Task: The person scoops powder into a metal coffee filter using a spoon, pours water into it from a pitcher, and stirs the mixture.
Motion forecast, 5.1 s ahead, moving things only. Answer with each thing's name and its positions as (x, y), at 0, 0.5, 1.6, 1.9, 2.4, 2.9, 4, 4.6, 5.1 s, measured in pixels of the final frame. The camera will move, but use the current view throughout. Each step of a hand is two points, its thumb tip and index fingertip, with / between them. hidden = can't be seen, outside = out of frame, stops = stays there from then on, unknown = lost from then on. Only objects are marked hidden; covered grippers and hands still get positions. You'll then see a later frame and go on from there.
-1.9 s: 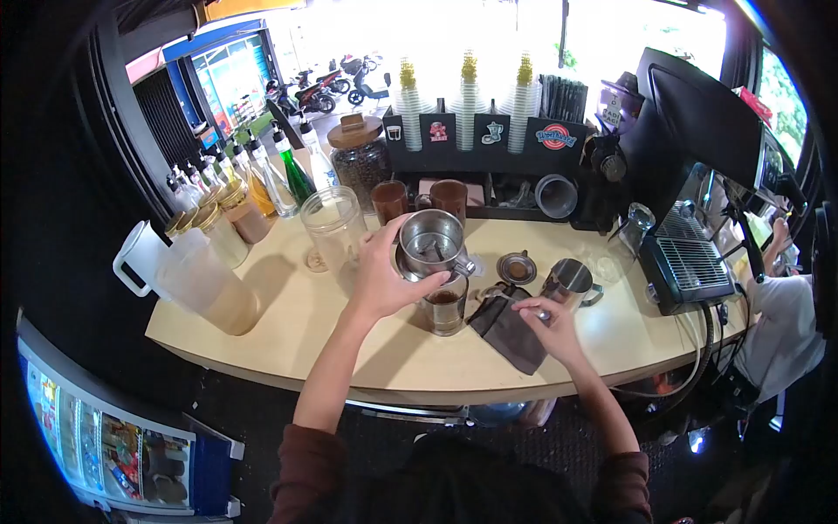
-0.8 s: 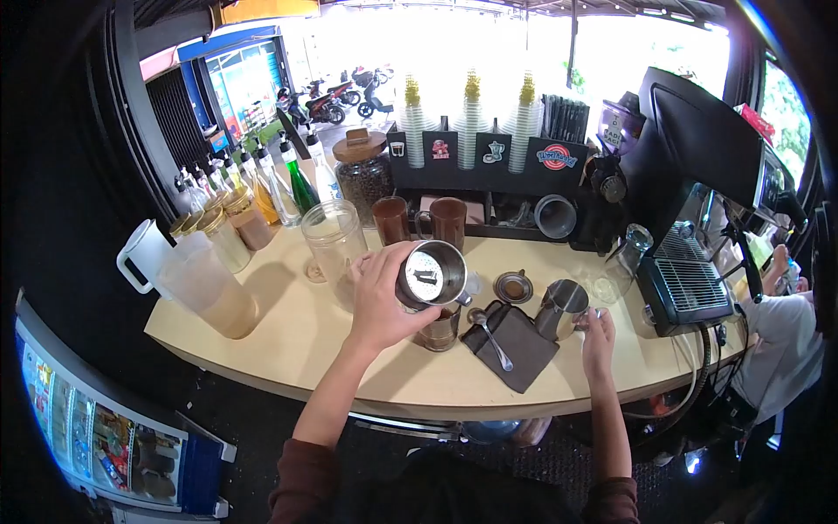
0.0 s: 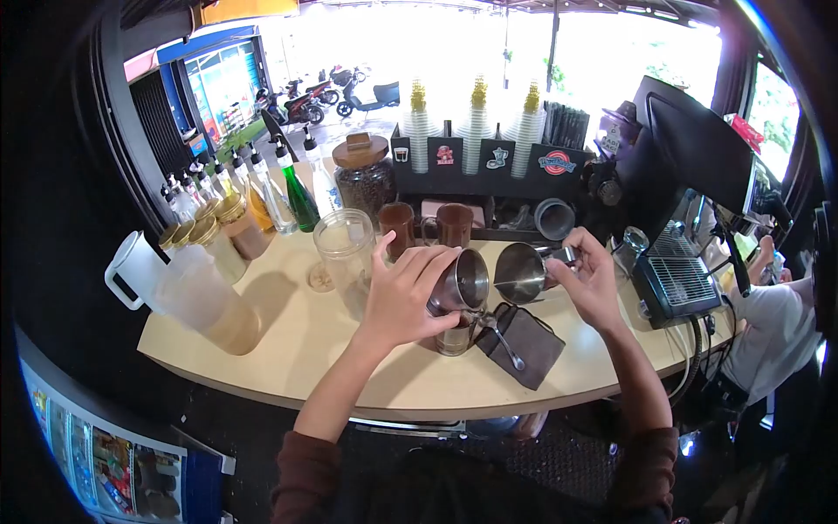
metal coffee filter: (460, 284) (454, 283) (452, 288) (454, 291) (457, 290) (455, 287) (451, 269) (447, 271) (451, 287)
small steel pitcher: (525, 272) (509, 266) (497, 246) (487, 243) (471, 239) (485, 245) (572, 295) (575, 300) (574, 302)
left hand: (453, 311)/(458, 252) (450, 314)/(449, 249) (457, 322)/(441, 256) (458, 321)/(438, 260) (466, 317)/(443, 261) (463, 317)/(438, 257) (460, 299)/(435, 242) (462, 302)/(429, 248) (465, 316)/(434, 262)
right hand: (546, 262)/(562, 259) (517, 258)/(535, 247) (504, 240)/(520, 224) unknown

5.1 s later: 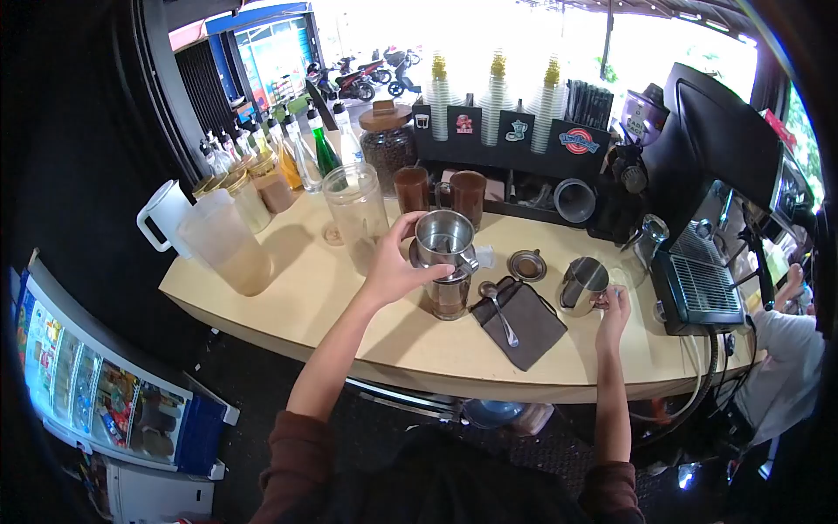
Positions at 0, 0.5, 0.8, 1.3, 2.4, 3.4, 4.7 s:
white plastic spoon: hidden hidden hidden hidden (338, 239) (324, 233) (406, 190)
left hand: (452, 272)/(429, 215) (442, 272)/(414, 210) (360, 253)/(317, 220) (362, 271)/(342, 226) (345, 263)/(317, 216) (346, 266)/(317, 218) (366, 279)/(347, 232)
right hand: (610, 286)/(605, 293) (616, 286)/(609, 291) (638, 291)/(635, 287) (380, 224)/(368, 203) (347, 241)/(351, 233) (342, 232)/(337, 227) (432, 192)/(430, 186)

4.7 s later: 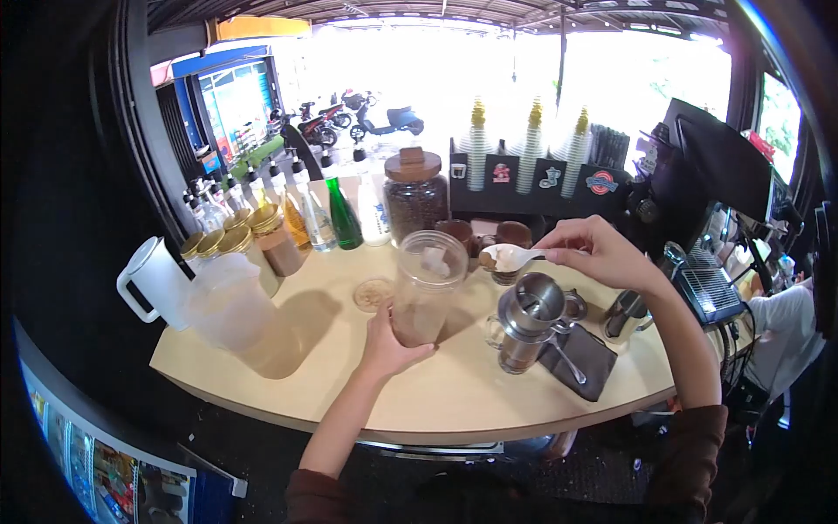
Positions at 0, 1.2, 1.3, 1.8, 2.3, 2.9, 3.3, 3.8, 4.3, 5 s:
tall clear plastic powder jar: (426, 288) (406, 285) (406, 284) (408, 283) (409, 282) (410, 282) (409, 283) (411, 284) (416, 285) (419, 284)
white plastic spoon: (513, 257) (567, 272) (566, 268) (563, 270) (567, 294) (554, 292) (557, 289) (556, 297) (496, 250) hidden
left hand: (432, 347)/(399, 298) (436, 344)/(416, 307) (435, 342)/(413, 303) (435, 341)/(415, 304) (437, 339)/(417, 303) (438, 338)/(417, 302) (437, 340)/(417, 303) (436, 341)/(414, 302) (433, 343)/(401, 296) (416, 327)/(380, 289)
right hand: (548, 258)/(537, 251) (598, 283)/(585, 266) (596, 281)/(584, 266) (593, 283)/(580, 266) (603, 310)/(589, 287) (587, 311)/(572, 291) (593, 311)/(577, 288) (597, 316)/(578, 292) (540, 256)/(525, 241) (552, 269)/(544, 240)

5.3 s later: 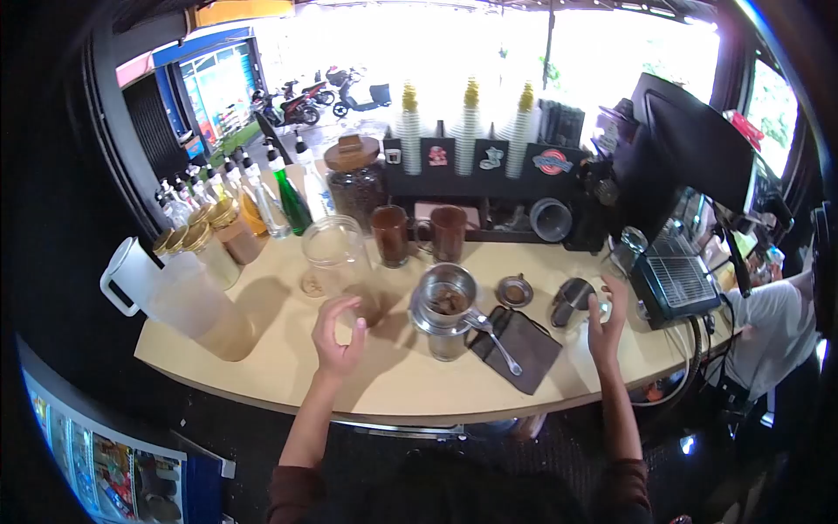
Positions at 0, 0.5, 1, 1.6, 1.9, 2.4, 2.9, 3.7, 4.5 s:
small steel pitcher: (572, 303) (580, 308) (580, 313) (522, 380) (363, 397) (281, 366) (309, 362) (323, 364) (320, 367)
large translucent plastic pitcher: (199, 308) (199, 308) (199, 308) (199, 308) (201, 304) (218, 297) (238, 297) (259, 315) (256, 322)
left hand: (367, 324)/(346, 294) (467, 326)/(441, 273) (463, 326)/(438, 277) (241, 340)/(220, 320) (168, 330)/(165, 316) (154, 277)/(177, 262) (179, 262)/(205, 251) (228, 283)/(250, 272) (231, 298)/(252, 284)
right hand: (585, 302)/(592, 282) (596, 316)/(596, 320) (596, 321)/(599, 324) (578, 369)/(578, 375) (412, 383)/(417, 387) (311, 357)/(321, 362) (340, 354)/(348, 360) (356, 360)/(363, 365) (348, 362)/(358, 366)

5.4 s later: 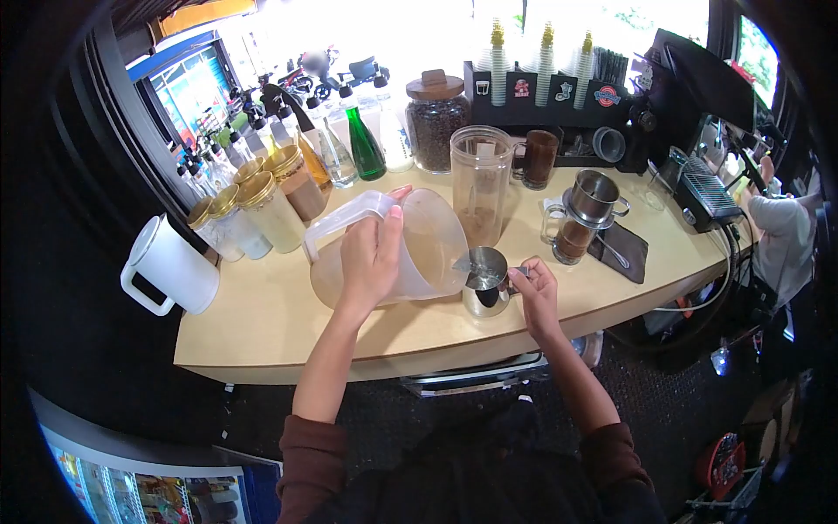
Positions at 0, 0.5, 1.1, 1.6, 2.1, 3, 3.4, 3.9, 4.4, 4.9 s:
metal coffee filter: (593, 198) (593, 198) (593, 198) (593, 198) (593, 198) (593, 198) (593, 198) (593, 198) (592, 197) (577, 207)
small steel pitcher: (486, 280) (485, 280) (485, 281) (484, 282) (463, 266) (440, 276) (466, 275) (600, 256) (659, 198) (634, 161)
large translucent plastic pitcher: (390, 250) (390, 250) (390, 249) (388, 249) (352, 240) (295, 256) stops
left hand: (392, 208)/(406, 193) (394, 206)/(407, 193) (393, 205)/(406, 193) (389, 204)/(404, 190) (303, 203)/(327, 184) (276, 287)/(253, 275) (481, 296)/(453, 250) (618, 277)/(582, 233) (602, 212)/(576, 169) (584, 231)/(562, 191)
right hand: (510, 270)/(520, 273) (511, 269)/(519, 272) (511, 270)/(519, 275) (512, 269)/(520, 277) (496, 247)/(504, 255) (467, 255)/(473, 264) (497, 260)/(503, 263) (625, 235)/(627, 239) (679, 179)/(682, 180) (648, 142)/(657, 143)

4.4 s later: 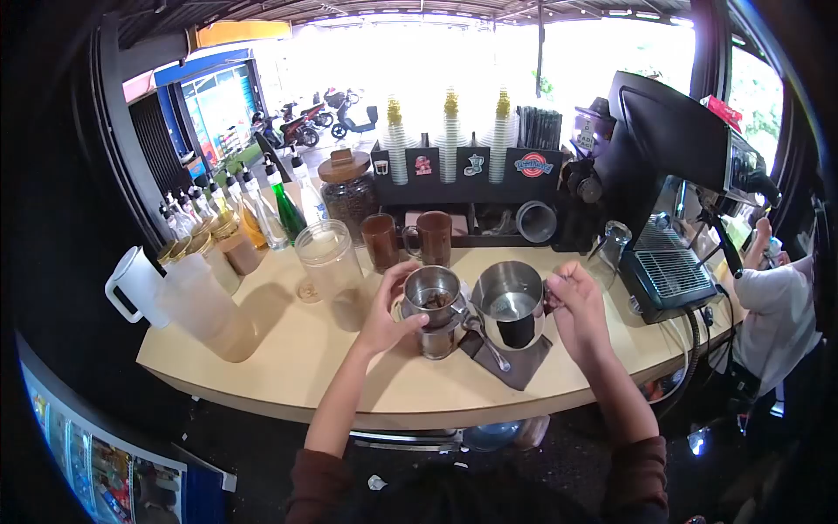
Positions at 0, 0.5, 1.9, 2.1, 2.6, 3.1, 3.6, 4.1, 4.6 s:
small steel pitcher: (509, 305) (483, 257) (466, 253) (465, 251) (472, 246) (473, 241) (459, 238) (517, 255) (560, 294)
left hand: (429, 317)/(415, 266) (427, 332)/(422, 284) stops
right hand: (549, 279)/(557, 280) (508, 231)/(526, 231) (478, 232)/(503, 223) (479, 229)/(502, 220) (483, 222)/(508, 214) (484, 218)/(509, 211) (469, 214)/(494, 207) (541, 227)/(554, 228) (584, 284)/(592, 291)

